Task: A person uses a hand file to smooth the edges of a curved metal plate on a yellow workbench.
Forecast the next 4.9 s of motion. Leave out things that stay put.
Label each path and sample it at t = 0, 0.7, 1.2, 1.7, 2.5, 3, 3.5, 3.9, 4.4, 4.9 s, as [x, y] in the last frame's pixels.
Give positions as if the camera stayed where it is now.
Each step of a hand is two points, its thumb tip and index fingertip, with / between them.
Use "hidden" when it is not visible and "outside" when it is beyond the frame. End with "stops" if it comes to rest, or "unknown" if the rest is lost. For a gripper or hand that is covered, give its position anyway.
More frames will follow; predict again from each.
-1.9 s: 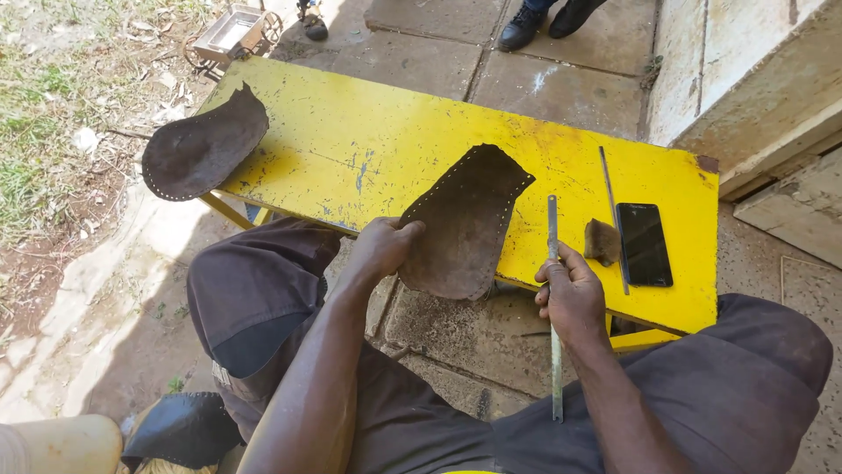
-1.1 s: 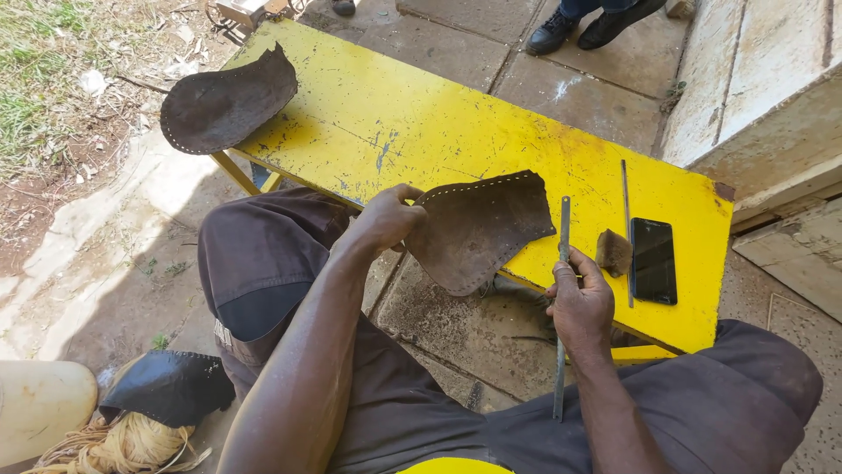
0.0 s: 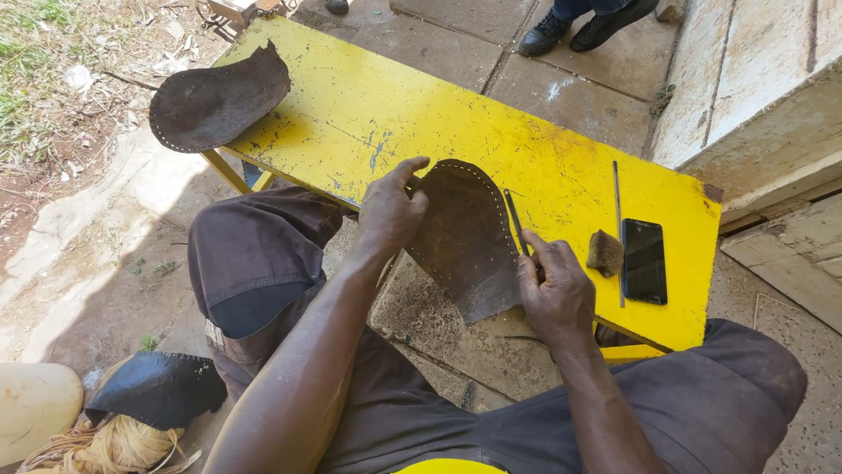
curved dark brown plate with perforated edges: [464, 240] [473, 232] [477, 209] [474, 193] [477, 197] [472, 192] [472, 191] [466, 187] stops
long thin metal file blade: [525, 248] [500, 243] [524, 330] [540, 328] [511, 279] [525, 407] [499, 343] [481, 357] [503, 350] [522, 302]
left hand: [418, 196]/[429, 161] [470, 251]/[463, 246] [456, 218]/[462, 211] [449, 205]/[448, 207] [462, 226]/[459, 209] [456, 217]/[456, 213] [454, 214]/[455, 211] [449, 217]/[446, 214] [454, 210]/[454, 209] [449, 188]/[447, 205]
right hand: [525, 260]/[525, 232] [507, 265]/[502, 237] [511, 276]/[512, 245] [535, 280]/[539, 245] [515, 289]/[508, 258] [496, 286]/[491, 264] [490, 285]/[489, 258] [474, 300]/[470, 273] [498, 293]/[508, 265] [524, 286]/[521, 258]

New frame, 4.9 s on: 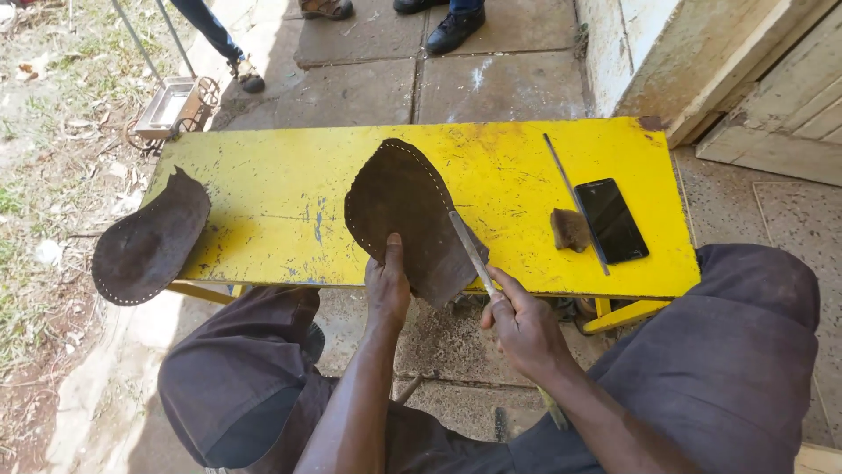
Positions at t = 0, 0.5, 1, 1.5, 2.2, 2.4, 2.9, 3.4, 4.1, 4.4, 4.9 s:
curved dark brown plate with perforated edges: [407, 219] [432, 256] [428, 258] [436, 297] [458, 229] [444, 233] [421, 227] [419, 225] [416, 220] [417, 222] [420, 227]
long thin metal file blade: [505, 313] [495, 289] [506, 286] [509, 246] [546, 278] [536, 278] [533, 270] [535, 289] stops
left hand: [392, 233]/[402, 245] [406, 259]/[398, 255] [380, 259]/[388, 225] [401, 249]/[435, 234] [411, 239]/[410, 241] [420, 253]/[424, 263] [399, 250]/[405, 255] [401, 251]/[404, 256] [395, 244]/[402, 249] [399, 246]/[403, 241] [392, 250]/[398, 241]
right hand: [499, 298]/[488, 269] [508, 297]/[494, 278] [511, 296]/[504, 290] [479, 268]/[493, 249] [519, 249]/[525, 257] [507, 255]/[511, 262] [532, 246]/[511, 246] [528, 248]/[511, 246] [523, 260]/[516, 232] [523, 259]/[515, 236] [522, 259]/[514, 244]

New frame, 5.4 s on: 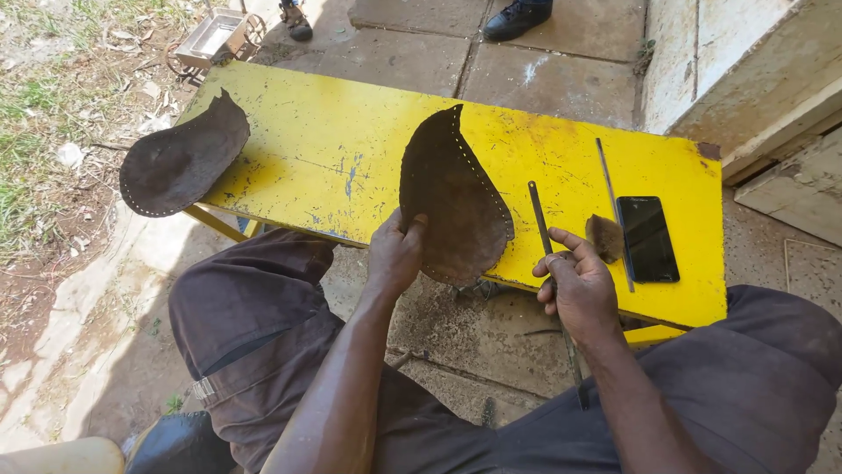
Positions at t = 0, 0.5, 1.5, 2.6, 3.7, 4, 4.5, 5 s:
long thin metal file blade: [556, 290] [563, 292] [552, 294] [488, 285] [492, 284] [487, 282] [498, 238] [465, 273]
left hand: [423, 216]/[426, 211] [419, 213]/[421, 212] [420, 211]/[424, 208] [416, 204]/[421, 212] [411, 201]/[418, 208] [414, 201]/[420, 212] [418, 209]/[424, 213] [414, 219]/[420, 219]
right hand: [553, 259]/[550, 235] [561, 258]/[560, 227] [546, 262]/[543, 239] [490, 293]/[497, 244] [500, 293]/[501, 247] [497, 293]/[498, 247] [500, 253]/[519, 198] [462, 283]/[481, 221]

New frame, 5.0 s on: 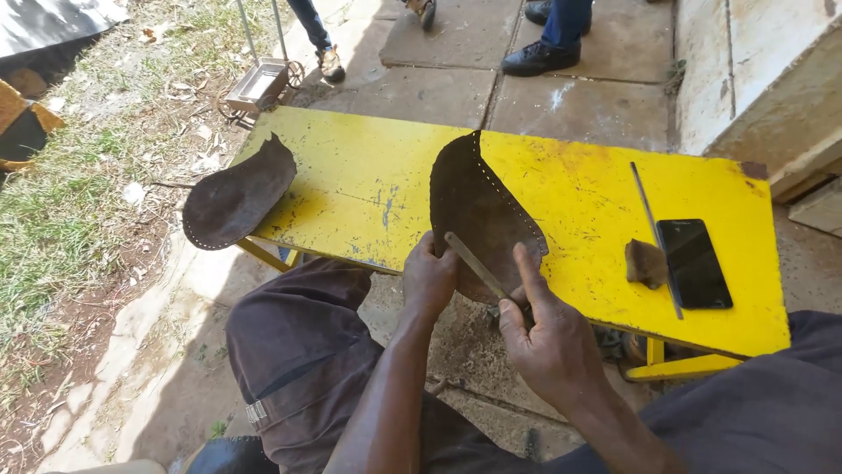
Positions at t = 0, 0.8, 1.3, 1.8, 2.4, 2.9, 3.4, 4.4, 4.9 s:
curved dark brown plate with perforated edges: [482, 219] [483, 225] [494, 234] [503, 234] [513, 233] stops
long thin metal file blade: [505, 298] [605, 229] [528, 281] [559, 367] [567, 367] [582, 375] [540, 377] [562, 365] [570, 274]
left hand: [452, 244]/[457, 244] [465, 259]/[449, 244] [454, 229]/[438, 214] [468, 276]/[466, 280] [475, 275]/[472, 256] [481, 271]/[471, 253] [480, 276]/[472, 260] [485, 279]/[475, 260] [483, 271]/[480, 270]
right hand: [503, 308]/[520, 245] [608, 231]/[641, 182] [540, 293]/[526, 275] [535, 307]/[523, 285] [539, 295]/[536, 278] [546, 285]/[536, 263] [514, 303]/[505, 280] [541, 294]/[532, 272] [564, 246]/[566, 201]

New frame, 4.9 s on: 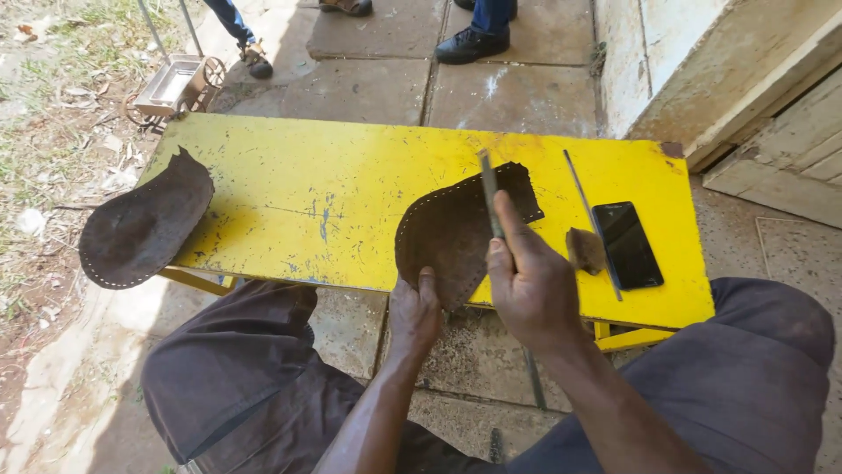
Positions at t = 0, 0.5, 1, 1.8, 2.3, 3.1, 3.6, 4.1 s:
curved dark brown plate with perforated edges: [454, 232] [458, 222] [456, 224] [458, 223] [456, 213] [461, 228] stops
long thin metal file blade: [510, 276] [487, 320] [476, 281] [468, 273] [445, 280] [519, 338] [521, 376] [518, 379]
left hand: [428, 276]/[426, 275] [422, 265]/[418, 270] [424, 274]/[423, 276] [424, 266]/[425, 262] [424, 268]/[427, 274] [421, 245]/[428, 265] [426, 268]/[433, 263] [436, 283]/[432, 274]
right hand: [502, 249]/[500, 202] [469, 302]/[476, 251] [483, 296]/[470, 263] [469, 285]/[488, 234] [447, 283]/[463, 222] [492, 296]/[488, 266] [482, 301]/[480, 269] [489, 301]/[473, 274]

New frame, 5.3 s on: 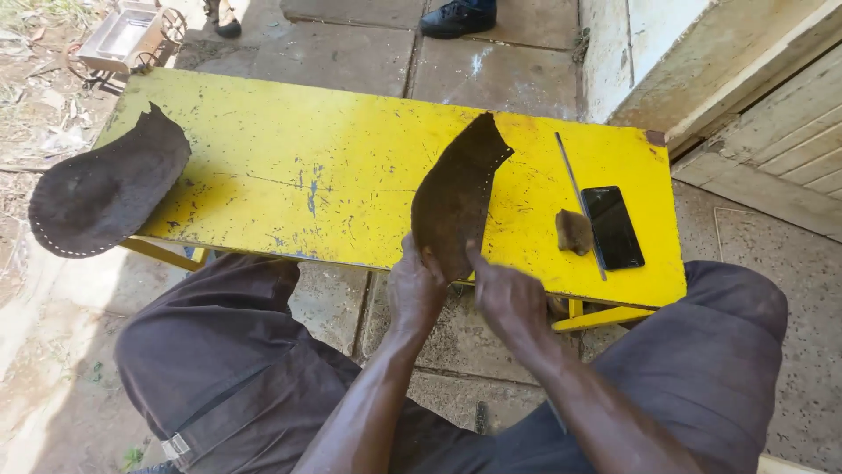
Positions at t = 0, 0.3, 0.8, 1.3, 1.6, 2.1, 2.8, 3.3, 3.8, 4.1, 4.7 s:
long thin metal file blade: [477, 275] [471, 256] [505, 328] [545, 414] [545, 409] [545, 402] [551, 401] [522, 395] [543, 392] [556, 391] [533, 320]
right hand: [485, 268]/[471, 249] [480, 281]/[461, 252] [484, 253]/[467, 228] [475, 280]/[457, 258] [477, 279]/[456, 254] [480, 280]/[459, 258] [475, 274]/[456, 259] [472, 296]/[454, 266] [491, 254]/[469, 242] [491, 252]/[473, 237] [511, 255]/[500, 233]

